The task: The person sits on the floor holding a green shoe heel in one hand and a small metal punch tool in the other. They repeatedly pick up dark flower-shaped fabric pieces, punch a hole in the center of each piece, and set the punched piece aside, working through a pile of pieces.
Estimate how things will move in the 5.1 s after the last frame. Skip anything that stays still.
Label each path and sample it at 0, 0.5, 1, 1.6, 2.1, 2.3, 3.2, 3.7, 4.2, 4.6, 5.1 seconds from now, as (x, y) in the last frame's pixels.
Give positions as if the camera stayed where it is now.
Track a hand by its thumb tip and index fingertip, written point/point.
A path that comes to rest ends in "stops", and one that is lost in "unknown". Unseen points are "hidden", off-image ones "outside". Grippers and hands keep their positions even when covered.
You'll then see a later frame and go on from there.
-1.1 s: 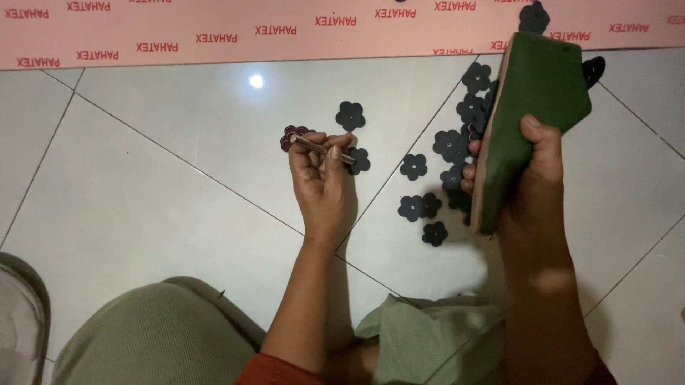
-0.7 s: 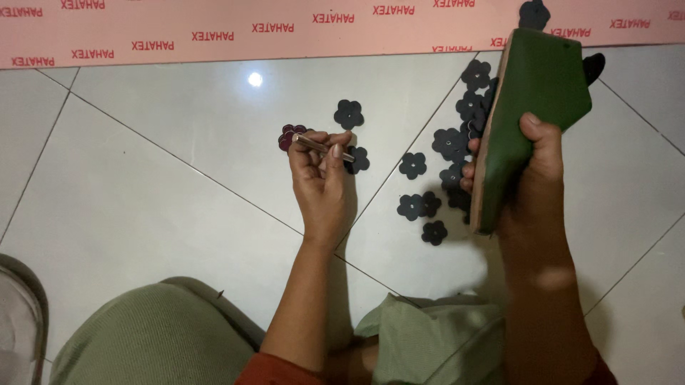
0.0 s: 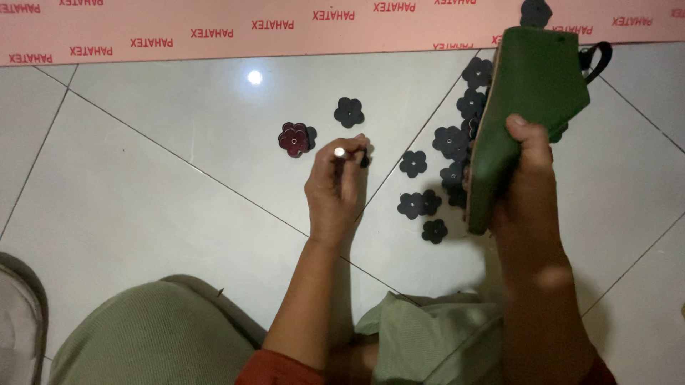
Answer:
green shoe last: (522, 113) (503, 160) (387, 174) (517, 108) (513, 111) (505, 111) (507, 115) (506, 116) (504, 118) (503, 118) (497, 120)
metal punch tool: (348, 155) (371, 151) (357, 156) (340, 161) (284, 148) (271, 147) (354, 178) (320, 143) (322, 144) (323, 143) (341, 144)
maroon and black fabric flower: (294, 140) (294, 140) (294, 140) (294, 140) (293, 134) (294, 134) (355, 153) stops
left hand: (358, 155)/(356, 146) (366, 157)/(369, 143) (369, 158)/(370, 144) (344, 173)/(338, 158) (314, 141)/(302, 141) (294, 135)/(277, 140) (360, 172)/(346, 170) (338, 141)/(331, 128) (339, 139)/(334, 129) (341, 139)/(334, 130) (355, 145)/(356, 135)
right hand: (515, 123)/(490, 124) (421, 219)/(452, 163) (405, 236)/(425, 171) (507, 130)/(494, 115) (507, 124)/(484, 120) (501, 124)/(478, 124) (506, 125)/(474, 132) (506, 127)/(472, 134) (503, 128)/(474, 130) (501, 128)/(472, 129) (482, 137)/(470, 126)

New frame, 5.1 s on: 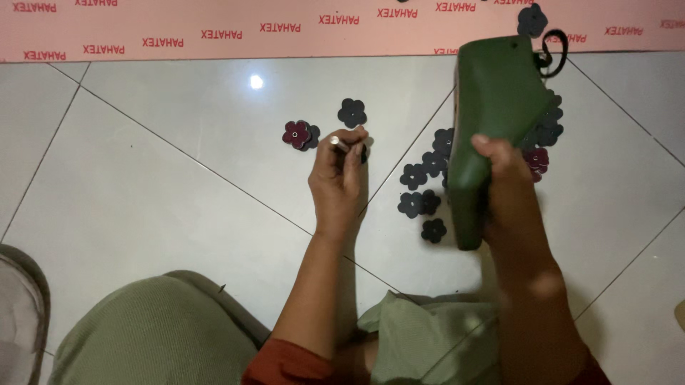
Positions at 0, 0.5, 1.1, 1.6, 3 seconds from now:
green shoe last: (495, 123) (501, 167) (388, 174) (540, 110) (506, 121)
metal punch tool: (344, 145) (372, 149) (372, 138) (373, 129) (316, 164)
maroon and black fabric flower: (363, 154) hidden hidden (387, 154) (382, 156)
left hand: (357, 147)/(358, 136) (370, 152)/(376, 139) (373, 153)/(375, 139) (369, 144)/(377, 131) (336, 161)/(328, 149)
right hand: (481, 139)/(469, 129) (408, 234)/(431, 177) (399, 225)/(427, 151) (537, 124)/(500, 128) (508, 129)/(475, 134)

